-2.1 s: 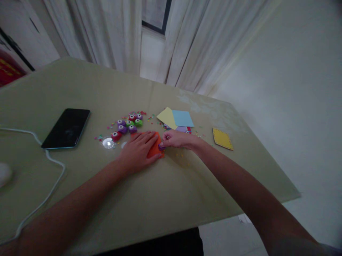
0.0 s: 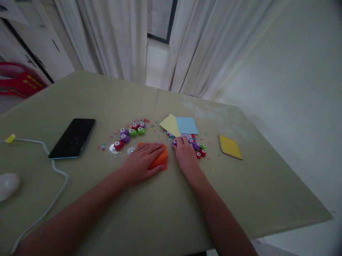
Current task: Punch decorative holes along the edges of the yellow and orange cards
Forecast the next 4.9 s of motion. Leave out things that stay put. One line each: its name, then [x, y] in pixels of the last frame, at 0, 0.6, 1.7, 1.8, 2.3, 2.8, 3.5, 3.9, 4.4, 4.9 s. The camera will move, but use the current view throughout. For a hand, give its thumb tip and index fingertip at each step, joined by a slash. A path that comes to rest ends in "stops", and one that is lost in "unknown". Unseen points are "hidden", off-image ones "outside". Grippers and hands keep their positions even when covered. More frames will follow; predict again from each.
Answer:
purple craft punch: [175, 144] [168, 143] [168, 152] [168, 152] [167, 155] stops
left hand: [164, 166]/[165, 149] [161, 160]/[160, 145] [161, 161]/[160, 146] [161, 161]/[160, 146] [160, 160]/[160, 145] [163, 164]/[161, 145] [162, 167]/[164, 147] stops
right hand: [174, 145]/[173, 143] [169, 144]/[170, 141] [167, 155]/[168, 149] [167, 155]/[168, 150] [166, 158]/[165, 153] [166, 156]/[166, 152] [167, 156]/[164, 152] stops

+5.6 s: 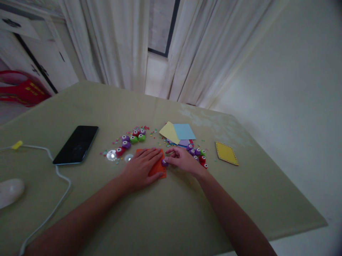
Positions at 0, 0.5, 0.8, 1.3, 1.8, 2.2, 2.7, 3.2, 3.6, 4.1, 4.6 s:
purple craft punch: [165, 163] [165, 163] [165, 163] [164, 161] [186, 155] [189, 157] stops
green craft punch: [142, 138] [142, 138] [142, 138] [142, 138] [142, 138] [142, 139] [170, 156] [169, 160] [168, 160] stops
left hand: [163, 173]/[163, 154] [163, 173]/[163, 154] [163, 173]/[164, 155] [164, 173]/[164, 155] [163, 173]/[164, 154] [162, 173]/[162, 157] [162, 172]/[163, 153] [162, 171]/[163, 153] [162, 171]/[163, 154] [162, 171]/[163, 153] [159, 167]/[162, 152]
right hand: [164, 159]/[165, 155] [161, 162]/[169, 158] [163, 162]/[171, 160] [162, 162]/[169, 160] [184, 154]/[180, 151] [143, 143]/[139, 137] [172, 157]/[168, 152] [169, 162]/[168, 157] [169, 162]/[168, 157] [168, 164]/[166, 158] [167, 165]/[165, 160]

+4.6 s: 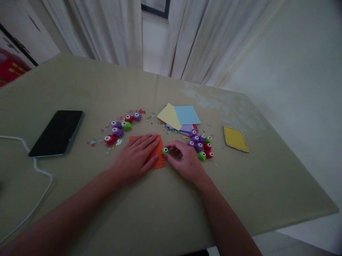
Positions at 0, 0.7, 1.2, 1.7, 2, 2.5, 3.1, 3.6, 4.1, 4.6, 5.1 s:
left hand: [156, 156]/[160, 139] [159, 160]/[160, 140] stops
right hand: [166, 154]/[164, 148] [164, 147]/[163, 143] [164, 148]/[162, 144] [166, 141]/[167, 140] [161, 145]/[162, 143] [160, 145]/[163, 143] [161, 146]/[165, 144] [161, 147]/[167, 145] [163, 147]/[165, 146] [161, 145]/[160, 142] [180, 140]/[173, 137]

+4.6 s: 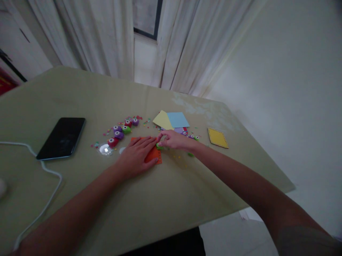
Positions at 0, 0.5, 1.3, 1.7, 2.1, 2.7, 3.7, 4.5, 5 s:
green craft punch: [159, 146] hidden hidden [180, 137] stops
purple craft punch: [135, 122] [135, 122] [164, 136] [164, 144] [164, 143] [162, 146] stops
right hand: [158, 145]/[157, 143] [174, 139]/[168, 138] [162, 139]/[163, 137] [163, 146]/[164, 142] [162, 146]/[163, 142] [161, 149]/[160, 144] stops

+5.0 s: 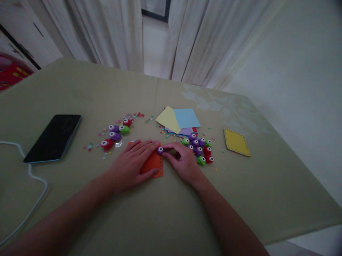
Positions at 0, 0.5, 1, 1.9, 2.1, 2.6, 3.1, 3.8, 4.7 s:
purple craft punch: [160, 151] [162, 151] [160, 151] [159, 151] [159, 151] [160, 151] hidden hidden [191, 147]
green craft punch: [124, 129] [124, 129] [124, 129] [124, 129] [124, 129] [124, 129] [124, 129] [160, 134] [165, 150]
right hand: [162, 153]/[161, 149] [166, 149]/[166, 145] [159, 148]/[161, 149] [156, 150]/[165, 149] [155, 151]/[166, 147] [157, 151]/[164, 148] [161, 142]/[158, 137] [161, 134]/[159, 134] [166, 153]/[166, 148]

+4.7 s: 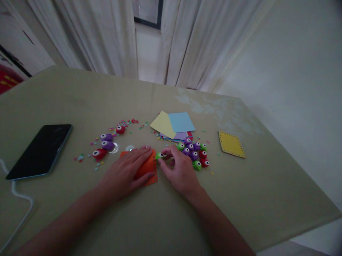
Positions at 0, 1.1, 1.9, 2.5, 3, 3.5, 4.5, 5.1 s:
right hand: [161, 160]/[161, 155] [161, 166]/[158, 160] [156, 161]/[155, 156] [158, 159]/[155, 155] [157, 160]/[155, 156] [156, 152]/[159, 152] [153, 155]/[163, 157] [153, 155]/[163, 158]

